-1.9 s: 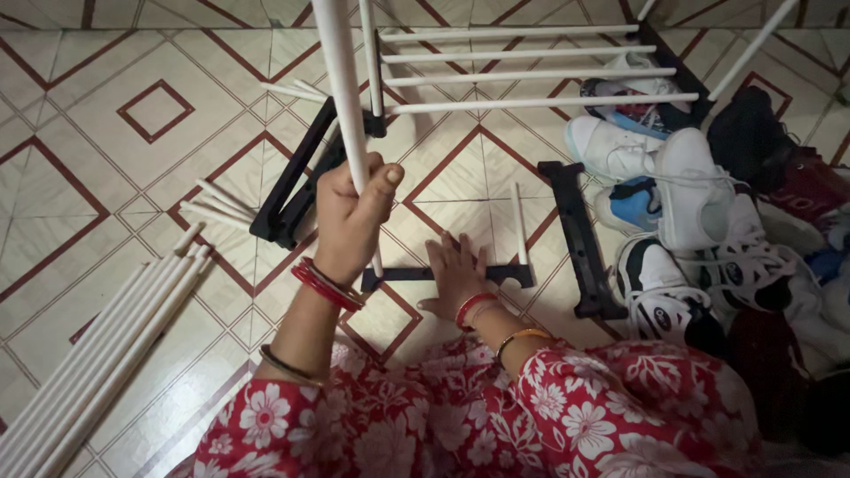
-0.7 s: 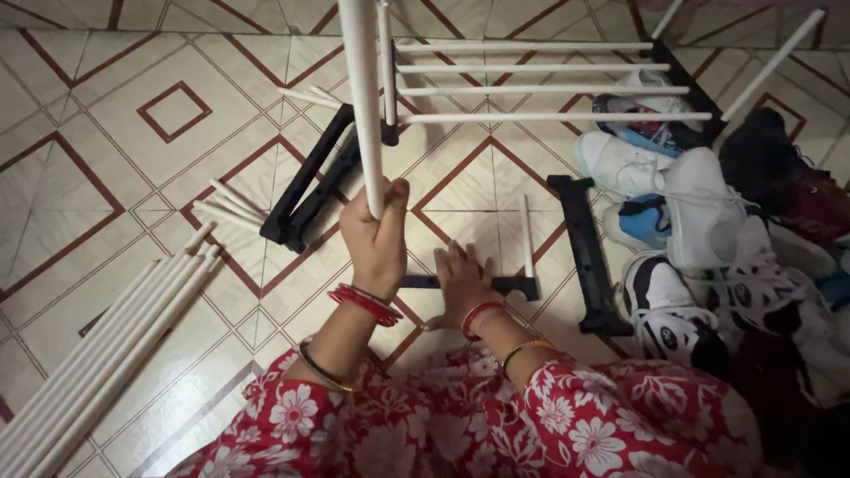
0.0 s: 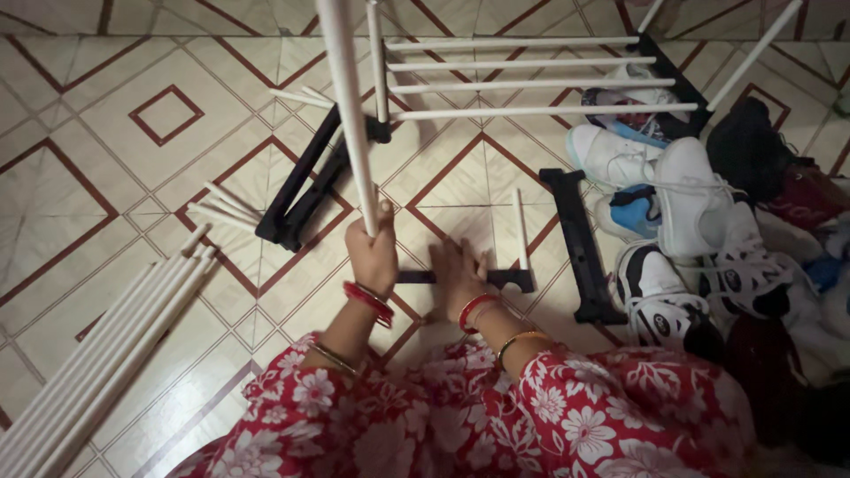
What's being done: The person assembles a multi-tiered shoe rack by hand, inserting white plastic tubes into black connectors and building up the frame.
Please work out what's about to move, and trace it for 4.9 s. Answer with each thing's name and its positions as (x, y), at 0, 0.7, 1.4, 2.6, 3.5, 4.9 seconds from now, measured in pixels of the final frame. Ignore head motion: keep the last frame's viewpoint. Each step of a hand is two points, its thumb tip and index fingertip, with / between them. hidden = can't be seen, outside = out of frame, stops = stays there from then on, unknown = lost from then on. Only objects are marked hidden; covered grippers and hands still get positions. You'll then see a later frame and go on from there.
long white plastic tube: (352, 113) (345, 106) (338, 92) stops
long white plastic tube: hidden hidden hidden hidden (168, 316) (277, 403)
left hand: (388, 203)/(389, 238) (384, 191)/(382, 215) (401, 192)/(402, 212) (224, 274)/(199, 267) (231, 294)/(245, 269) (477, 379)/(465, 371)
right hand: (423, 321)/(436, 247) (422, 329)/(434, 247) (426, 323)/(441, 247) (484, 311)/(489, 265) (477, 304)/(479, 261) (499, 357)/(495, 333)

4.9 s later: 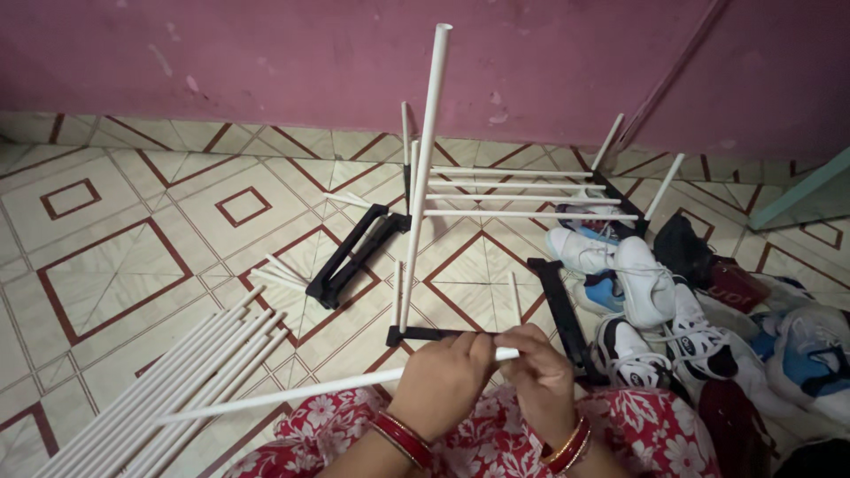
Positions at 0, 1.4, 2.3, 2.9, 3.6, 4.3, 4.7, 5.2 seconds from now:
long white plastic tube: (339, 385) (501, 361) (549, 338) (574, 323) (572, 304) (607, 317) (577, 339) (614, 327)
left hand: (488, 363)/(479, 356) (469, 371)/(453, 379) (476, 362)/(462, 361) (482, 350)/(456, 358) (486, 350)/(472, 350) (487, 368)/(480, 366) (493, 378)/(481, 376) (495, 390)/(492, 382)
right hand: (501, 363)/(498, 343) (700, 313)/(667, 310) (671, 312)/(641, 311) (661, 303)/(631, 307) (613, 290)/(587, 303) (662, 302)/(625, 324) (651, 312)/(615, 321) (675, 311)/(638, 319)

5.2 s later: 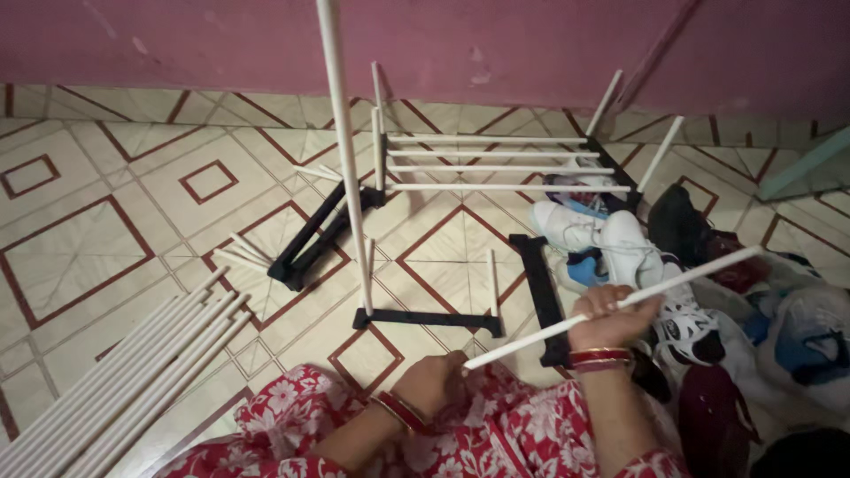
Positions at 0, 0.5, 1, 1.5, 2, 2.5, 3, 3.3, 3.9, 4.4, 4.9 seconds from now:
long white plastic tube: (598, 313) (567, 326) (548, 324) (567, 291) (552, 262) (536, 246) (529, 216) (506, 201) (465, 161) (447, 172) (447, 169)
left hand: (464, 378)/(462, 369) (434, 348)/(421, 350) (442, 354)/(439, 352) (449, 339)/(439, 341) (377, 283)/(356, 246) (373, 265)/(371, 263) stops
right hand: (668, 296)/(626, 305) (726, 318)/(672, 316) (685, 299)/(638, 306) (546, 301)/(538, 287) (502, 277)/(505, 272) (491, 263)/(493, 258) (470, 255)/(473, 248) (455, 221)/(462, 180) (443, 167)/(438, 167) (453, 175)/(435, 185) (453, 138)/(437, 133)

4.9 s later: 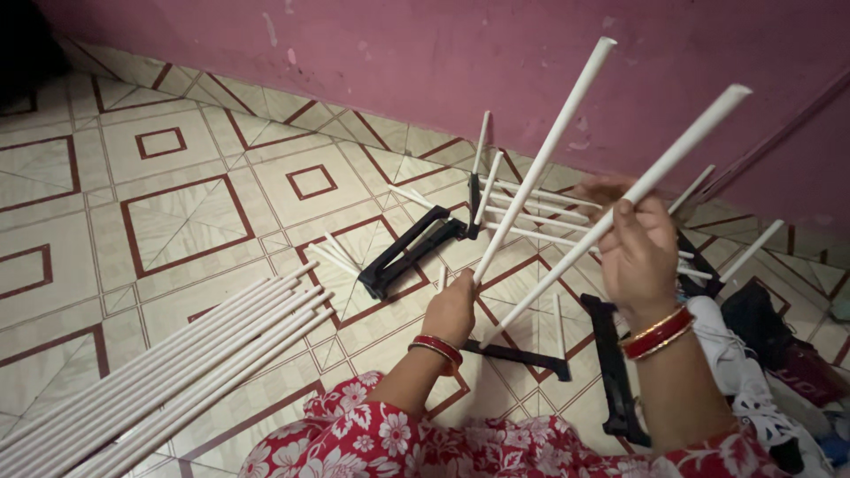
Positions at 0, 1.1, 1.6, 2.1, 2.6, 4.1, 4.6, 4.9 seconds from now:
long white plastic tube: (529, 183) (529, 187) (527, 186) (518, 203) (520, 199) (532, 186) (535, 194) (547, 212)
long white plastic tube: (611, 218) (619, 226) (638, 222) (620, 237) (606, 220) (620, 207) (622, 210) (614, 217)
black connector with two short tubes: (502, 353) (502, 353) (502, 353) (502, 353) (502, 353) (502, 353) (520, 362) (521, 361)
left hand: (475, 290)/(472, 285) (472, 296)/(471, 290) (472, 296)/(470, 291) (473, 295)/(472, 293) (475, 295)/(473, 290) (477, 300)/(475, 294) (512, 271)/(501, 262) (538, 220)/(542, 236)
right hand: (626, 192)/(609, 185) (735, 126)/(678, 172) (759, 132)/(702, 159) (718, 163)/(660, 208) (668, 126)/(624, 161) (697, 157)/(642, 209) (675, 156)/(628, 179) (666, 155)/(622, 177)

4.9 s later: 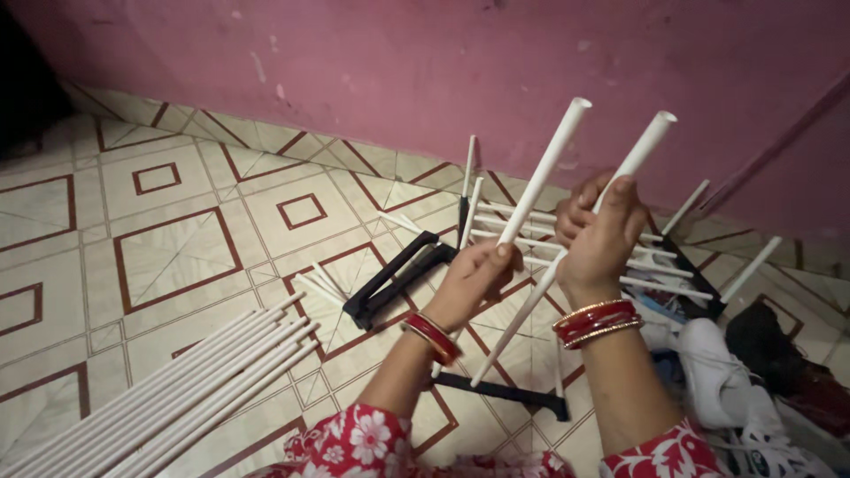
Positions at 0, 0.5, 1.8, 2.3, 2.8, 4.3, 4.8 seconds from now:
long white plastic tube: (509, 239) (481, 231) (536, 297) (566, 309) (561, 302) (502, 252) (502, 255)
long white plastic tube: (568, 250) (561, 245) (610, 255) (610, 255) (610, 255) (573, 259) (573, 263)
black connector with two short tubes: (499, 390) (494, 385) hidden (486, 336) (486, 330) (502, 386) (499, 388)
left hand: (507, 245)/(514, 260) (484, 242)/(488, 262) (517, 299)/(529, 326) (542, 322)/(539, 348) (534, 315)/(534, 340) (485, 271)/(506, 260) (485, 275)/(506, 264)
right hand: (634, 179)/(593, 200) (642, 176)/(594, 198) (617, 165)/(583, 213) (717, 189)/(639, 216) (699, 194)/(618, 211) (548, 251)/(553, 244) (550, 253)/(553, 248)

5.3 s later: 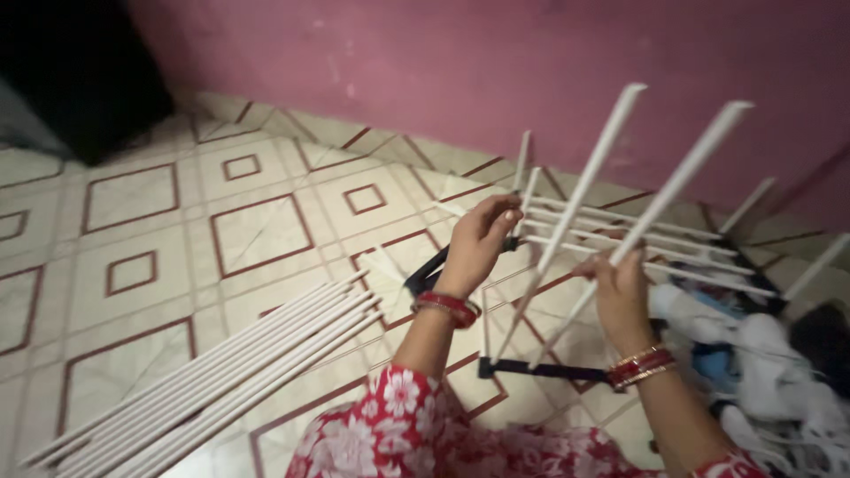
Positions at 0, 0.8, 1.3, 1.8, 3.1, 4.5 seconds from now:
long white plastic tube: (635, 235) (648, 237) (648, 237) (648, 237) (606, 250) (593, 240)
black connector with two short tubes: (551, 370) (551, 370) (551, 370) (546, 367) (532, 395) (528, 390)
long white plastic tube: (252, 405) (247, 406) (283, 389) (334, 371) stops
left hand: (508, 215)/(514, 201) (376, 308)/(375, 305) (393, 313)/(392, 307) (481, 337)/(463, 344) (596, 300)/(590, 305) (571, 328)/(567, 334)
right hand: (600, 258)/(607, 244) (602, 360)/(616, 335) (591, 343)/(594, 328) (568, 373)/(568, 356) (549, 398)/(548, 400) (548, 398)/(548, 394)

